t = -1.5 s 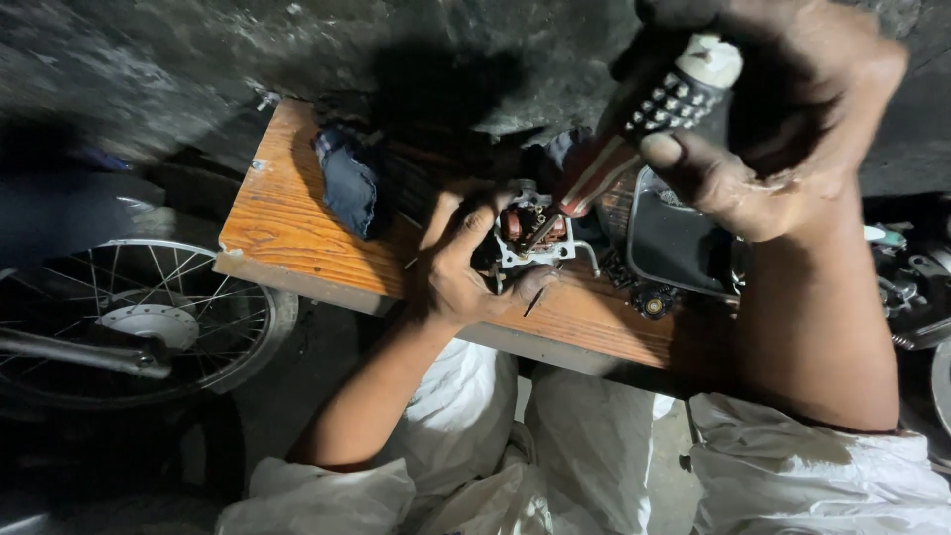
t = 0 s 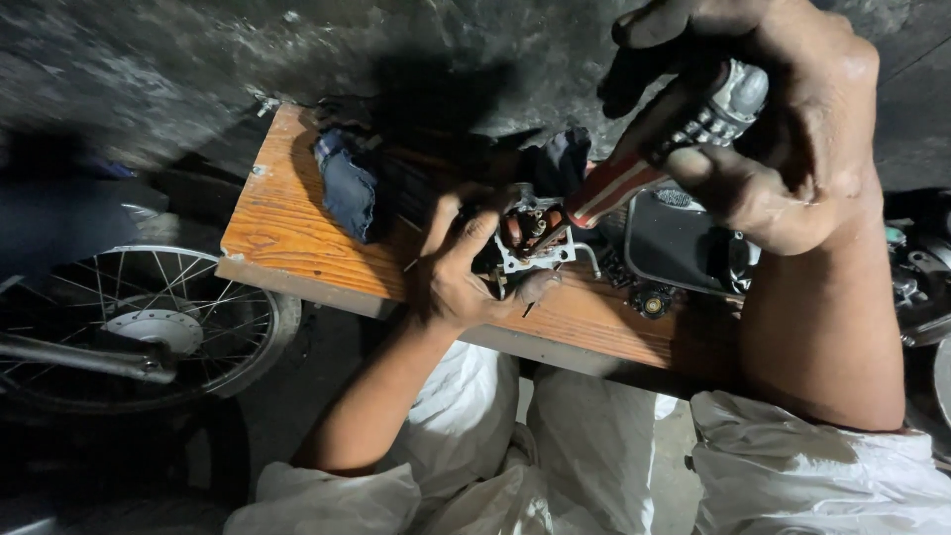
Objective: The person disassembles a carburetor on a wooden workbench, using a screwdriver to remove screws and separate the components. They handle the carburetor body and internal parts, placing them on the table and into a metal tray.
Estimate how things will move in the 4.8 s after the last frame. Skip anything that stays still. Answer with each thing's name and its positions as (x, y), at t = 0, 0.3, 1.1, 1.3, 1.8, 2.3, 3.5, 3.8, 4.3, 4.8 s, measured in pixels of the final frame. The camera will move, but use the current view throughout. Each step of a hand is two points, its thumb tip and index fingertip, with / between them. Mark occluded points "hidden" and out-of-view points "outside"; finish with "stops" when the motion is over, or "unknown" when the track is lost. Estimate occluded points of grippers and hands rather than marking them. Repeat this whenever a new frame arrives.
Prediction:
left hand: (558, 282)/(505, 224) (563, 284)/(516, 209) (564, 275)/(519, 207) (561, 273)/(520, 203) (562, 274)/(518, 208) (562, 275)/(513, 215) (560, 275)/(514, 229) (559, 275)/(517, 186) (560, 272)/(515, 229) (559, 270)/(521, 186)
right hand: (678, 156)/(659, 40) (657, 158)/(665, 62) (662, 158)/(663, 54) (627, 159)/(665, 73) (689, 155)/(642, 25) (621, 169)/(668, 71) (624, 174)/(657, 42) (735, 212)/(654, 21) (606, 192)/(646, 58) (781, 234)/(651, 2)

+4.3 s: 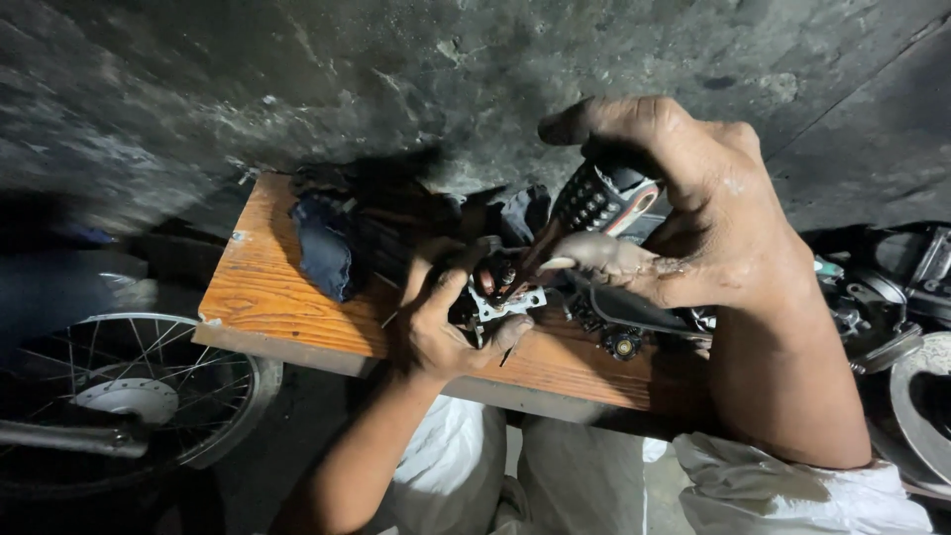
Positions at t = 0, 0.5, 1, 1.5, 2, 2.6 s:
red and white screwdriver with studded grip: (572, 230) (558, 244) (551, 244) (561, 237) (553, 225) (560, 223)
left hand: (526, 322)/(483, 283) (525, 320)/(485, 244) (524, 320)/(482, 241) (525, 322)/(481, 248) (521, 321)/(479, 247) (527, 325)/(481, 256)
right hand: (551, 252)/(573, 139) (672, 297)/(565, 101) (566, 232)/(547, 153) (605, 251)/(550, 113) (541, 241)/(555, 88) (528, 233)/(568, 103)

